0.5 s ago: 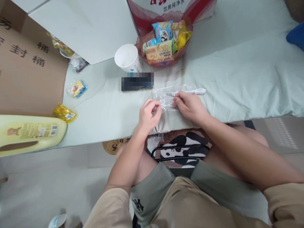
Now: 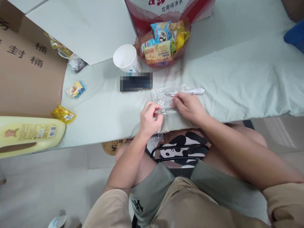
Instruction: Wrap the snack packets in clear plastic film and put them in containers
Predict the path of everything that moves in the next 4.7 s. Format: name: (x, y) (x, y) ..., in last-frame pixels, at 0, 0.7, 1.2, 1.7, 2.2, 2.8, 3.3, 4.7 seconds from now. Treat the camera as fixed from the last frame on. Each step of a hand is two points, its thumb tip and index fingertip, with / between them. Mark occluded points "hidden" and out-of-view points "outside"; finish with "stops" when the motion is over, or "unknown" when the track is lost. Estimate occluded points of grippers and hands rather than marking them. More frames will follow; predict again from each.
clear plastic film: (167, 99) (165, 102) (168, 99) (169, 98) (163, 103) (153, 103) (157, 108) (158, 108)
left hand: (157, 115)/(160, 112) (153, 103)/(149, 99) (153, 107)/(152, 98) (159, 114)/(163, 113) (155, 106)/(150, 99) (149, 100)/(135, 96) (150, 97)/(147, 99) (146, 97)/(144, 101)
right hand: (174, 99)/(172, 104) (173, 112)/(170, 115) (170, 115)/(167, 116) (172, 116)/(164, 111) (169, 118)/(165, 117) (172, 113)/(166, 103) (167, 104)/(168, 100) (160, 106)/(161, 103)

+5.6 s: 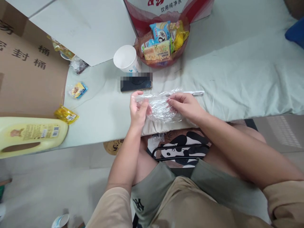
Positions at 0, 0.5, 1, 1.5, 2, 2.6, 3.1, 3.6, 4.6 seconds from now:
clear plastic film: (161, 107) (160, 113) (159, 113) (159, 110) (159, 109) (156, 106) (156, 103) (157, 104) (163, 98)
left hand: (147, 98)/(143, 95) (150, 100)/(150, 102) (149, 97)/(148, 103) (146, 96)/(146, 103) (144, 95)/(145, 101) (141, 92)/(141, 101) (139, 92)/(140, 99) (143, 96)/(145, 97) (152, 110)/(151, 97)
right hand: (166, 102)/(167, 105) (170, 97)/(171, 94) (167, 100)/(170, 99) (175, 94)/(176, 92) (175, 94)/(179, 94) (169, 97)/(176, 101) (166, 101)/(172, 106) (164, 107)/(168, 110) (170, 96)/(169, 94)

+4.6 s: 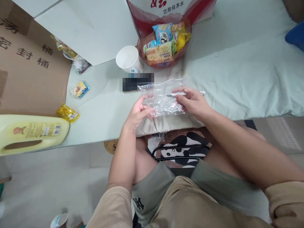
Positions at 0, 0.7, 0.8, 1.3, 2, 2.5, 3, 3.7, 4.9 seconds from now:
clear plastic film: (164, 98) (168, 89) (169, 88) (169, 88) (171, 84) (168, 87) (164, 92) (163, 96) (168, 119)
left hand: (154, 109)/(152, 96) (146, 99)/(144, 100) (149, 99)/(148, 103) (152, 104)/(150, 101) (151, 105)/(149, 104) (153, 101)/(150, 103) (150, 101)/(150, 97) (152, 101)/(152, 97) (158, 111)/(153, 95)
right hand: (172, 96)/(170, 94) (175, 92)/(174, 89) (177, 92)/(175, 88) (177, 92)/(175, 88) (180, 86)/(180, 85) (176, 90)/(176, 88) (172, 93)/(173, 92) (174, 97)/(171, 92) (170, 103)/(168, 98)

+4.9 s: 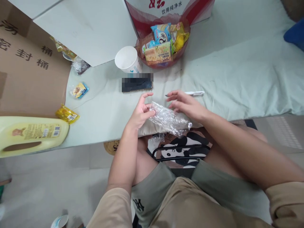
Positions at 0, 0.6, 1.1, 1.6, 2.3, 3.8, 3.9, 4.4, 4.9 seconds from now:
clear plastic film: (168, 119) (163, 107) (160, 104) (163, 105) (166, 101) (166, 107) (166, 106) (165, 107) (164, 110)
left hand: (157, 111)/(152, 95) (162, 107)/(158, 100) (158, 102)/(159, 100) (163, 104)/(161, 100) (161, 106)/(158, 94) (161, 104)/(159, 105) (158, 102)/(159, 102) (160, 104)/(157, 103) (156, 104)/(155, 102)
right hand: (169, 103)/(168, 98) (166, 112)/(160, 96) (168, 101)/(169, 90) (166, 107)/(165, 96) (174, 98)/(167, 89) (170, 101)/(171, 105) (170, 101)/(171, 104) (168, 99)/(169, 99) (174, 101)/(171, 104)

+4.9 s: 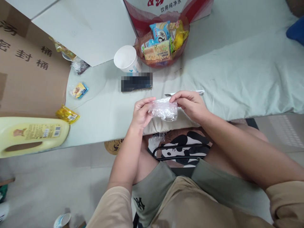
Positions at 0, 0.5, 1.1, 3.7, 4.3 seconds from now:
clear plastic film: (163, 110) (164, 103) (160, 99) hidden (167, 109)
small blue and yellow snack packet: (80, 91) (80, 91) (80, 91) (83, 89) (151, 96)
left hand: (155, 103)/(154, 102) (162, 105)/(155, 99) (162, 103)/(155, 98) (93, 94)/(87, 91) (148, 93)/(140, 90)
right hand: (173, 100)/(170, 103) (169, 102)/(171, 88) (166, 98)/(167, 99) (159, 115)/(156, 118) (160, 108)/(156, 94)

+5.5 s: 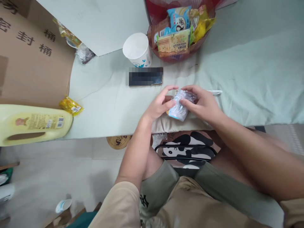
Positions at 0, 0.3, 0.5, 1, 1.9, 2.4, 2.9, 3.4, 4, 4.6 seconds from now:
clear plastic film: (181, 103) (186, 93) (181, 94) (159, 82) (149, 81) (170, 89) (166, 91) (165, 93) (175, 111) (170, 107)
small blue and yellow snack packet: (180, 106) (185, 94) (180, 94) (157, 82) (148, 81) (171, 92) (173, 91) (174, 92) (173, 95) (193, 91)
white pen-shaped craft knife: (211, 92) (211, 92) (211, 92) (194, 91) (189, 91) (205, 84) stops
left hand: (177, 101)/(179, 90) (181, 102)/(173, 84) (171, 91)/(165, 81) (164, 92)/(139, 75) (154, 86)/(138, 79) (167, 93)/(156, 81) (145, 87)/(137, 81) (142, 95)/(140, 95) (168, 103)/(162, 99) (152, 87)/(150, 95)
right hand: (180, 100)/(180, 92) (191, 88)/(189, 85) (185, 93)/(184, 87) (197, 88)/(195, 83) (189, 93)/(188, 94) (185, 99)/(180, 87) (207, 89)/(199, 82) (194, 100)/(186, 93) (188, 100)/(182, 96) (187, 98)/(185, 89)

